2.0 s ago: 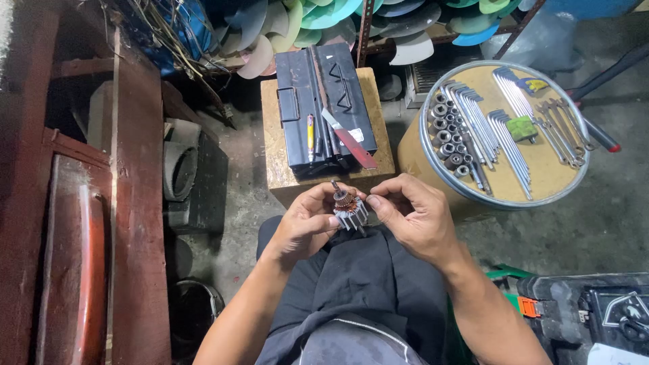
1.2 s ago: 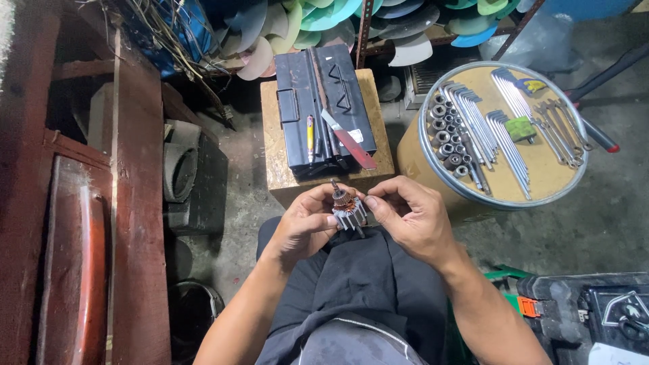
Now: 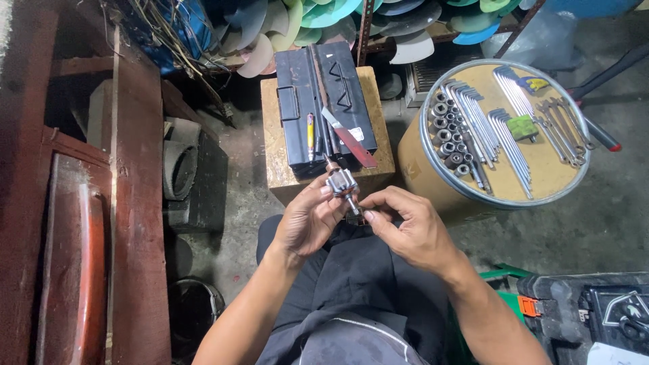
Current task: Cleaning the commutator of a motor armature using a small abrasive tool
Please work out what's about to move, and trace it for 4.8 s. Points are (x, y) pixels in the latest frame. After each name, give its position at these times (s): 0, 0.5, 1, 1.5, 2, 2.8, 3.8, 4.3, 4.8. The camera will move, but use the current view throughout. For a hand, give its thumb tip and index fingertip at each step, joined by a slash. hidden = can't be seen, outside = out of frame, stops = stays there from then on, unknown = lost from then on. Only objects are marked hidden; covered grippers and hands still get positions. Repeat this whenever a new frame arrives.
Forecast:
motor armature with copper windings: (341, 182) (348, 188) (352, 190) (354, 197) (357, 208) (359, 194) (356, 196) (346, 186) (345, 174)
left hand: (332, 188)/(341, 171) (343, 185)/(344, 180) (353, 186)/(350, 182) (357, 198)/(352, 185) (357, 220)/(353, 189) (356, 205)/(359, 173) (349, 211)/(356, 176) (334, 195)/(349, 167) (333, 184)/(348, 161)
right hand: (366, 214)/(362, 208) (374, 194)/(357, 194) (369, 183)/(368, 182) (366, 186)/(367, 185) (368, 193)/(370, 192) (376, 180)/(381, 182) (377, 184)/(384, 186) (369, 187)/(368, 185) (370, 195)/(365, 190)

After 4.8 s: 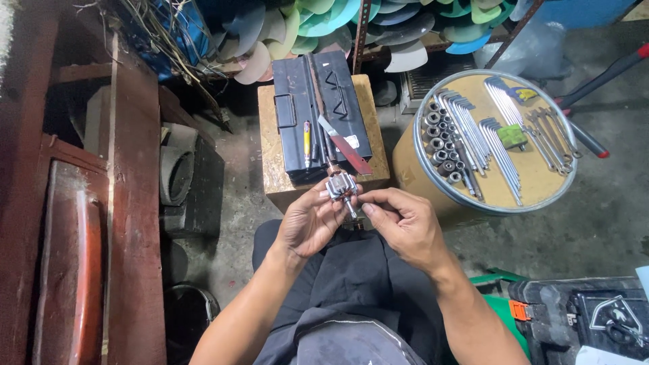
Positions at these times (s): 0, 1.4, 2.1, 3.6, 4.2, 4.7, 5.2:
motor armature with copper windings: (341, 186) (343, 194) (346, 199) (349, 200) (349, 210) (345, 210) (336, 199)
left hand: (329, 195)/(343, 172) (344, 189)/(340, 190) (347, 192)/(344, 191) (348, 215)/(347, 180) (342, 221)/(348, 186) (337, 221)/(345, 187) (325, 210)/(338, 178)
right hand: (365, 207)/(360, 201) (355, 193)/(349, 189) (356, 190)/(355, 189) (363, 184)/(375, 185) (369, 189)/(381, 197) (367, 192)/(379, 201) (364, 196)/(363, 198)

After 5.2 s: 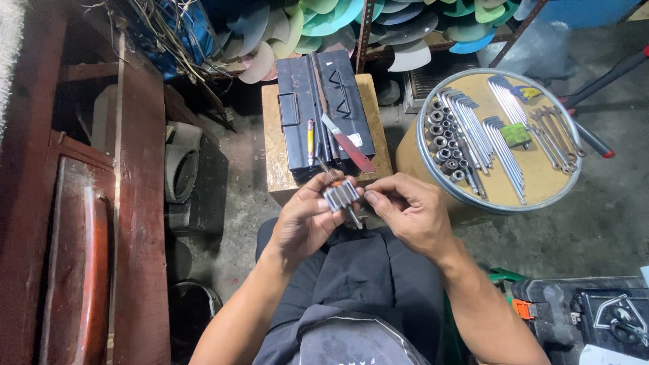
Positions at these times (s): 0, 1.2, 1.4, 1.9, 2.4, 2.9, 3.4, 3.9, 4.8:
motor armature with copper windings: (341, 195) (344, 194) (346, 195) (350, 201) (354, 191) (353, 204) (353, 207) (350, 207) (338, 190)
left hand: (330, 205)/(342, 174) (346, 190)/(342, 187) (348, 191)/(342, 189) (353, 201)/(348, 190) (357, 211)/(350, 175) (350, 214)/(350, 182) (346, 219)/(350, 186) (344, 220)/(348, 186) (327, 200)/(340, 172)
right hand: (368, 192)/(367, 194) (362, 195)/(351, 195) (360, 192)/(356, 189) (360, 188)/(360, 187) (370, 172)/(373, 169) (370, 186)/(379, 190) (372, 190)/(381, 194) (372, 190)/(379, 194) (365, 203)/(358, 201)

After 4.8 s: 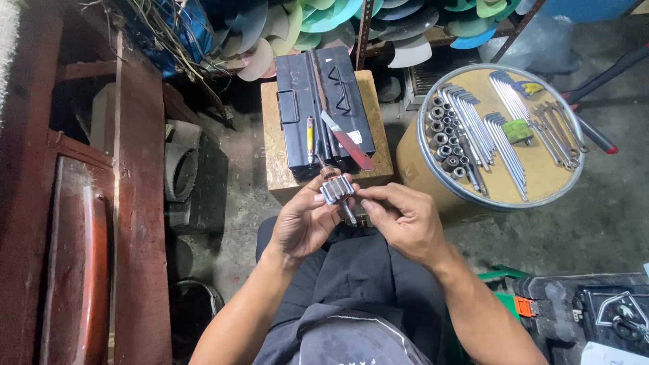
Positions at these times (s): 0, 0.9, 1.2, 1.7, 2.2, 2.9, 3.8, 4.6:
motor armature with copper windings: (337, 189) (343, 184) (344, 192) (345, 196) (351, 200) (353, 196) (349, 205) (335, 183)
left hand: (326, 198)/(339, 170) (333, 186)/(341, 177) (341, 190)/(341, 188) (346, 190)/(343, 189) (354, 201)/(348, 187) (348, 206)/(350, 172) (342, 219)/(345, 185) (323, 193)/(333, 168)
right hand: (364, 201)/(357, 200) (361, 200)/(353, 199) (360, 197)/(352, 195) (357, 187)/(355, 185) (356, 180)/(359, 179) (366, 176)/(377, 181) (370, 187)/(380, 196) (366, 200)/(359, 200)

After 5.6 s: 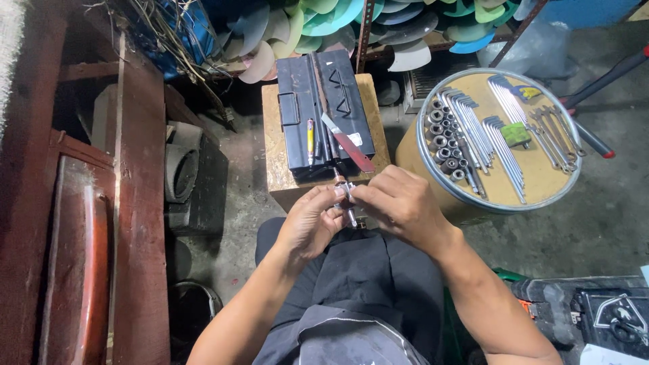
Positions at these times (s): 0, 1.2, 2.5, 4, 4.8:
left hand: (345, 189)/(339, 187) (358, 199)/(349, 170) (338, 216)/(345, 183) (334, 184)/(337, 177) (347, 190)/(344, 183)
right hand: (360, 195)/(351, 195) (368, 172)/(369, 169) (373, 187)/(375, 189) (363, 199)/(357, 196) (363, 189)/(357, 186)

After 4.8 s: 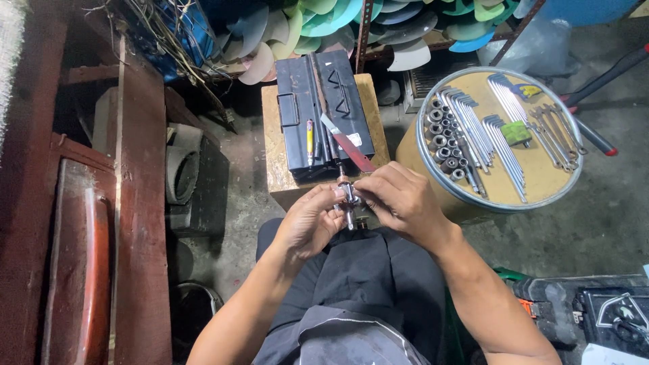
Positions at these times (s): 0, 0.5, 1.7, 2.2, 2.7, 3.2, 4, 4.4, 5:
motor armature with copper windings: (346, 194) (351, 191) (351, 201) (348, 203) (343, 200) (337, 183) (344, 187) (348, 193) (351, 195)
left hand: (346, 190)/(343, 184) (353, 197)/(347, 172) (346, 212)/(350, 179) (340, 214)/(346, 181) (333, 209)/(345, 180) (326, 191)/(340, 171) (342, 184)/(340, 182) (348, 190)/(344, 187) (354, 201)/(348, 179)
right hand: (361, 190)/(355, 187) (363, 180)/(360, 178) (373, 184)/(377, 188) (370, 187)/(372, 193) (365, 195)/(368, 200) (365, 201)/(357, 199) (357, 193)/(352, 193) (361, 184)/(357, 183) (360, 179)/(359, 180)

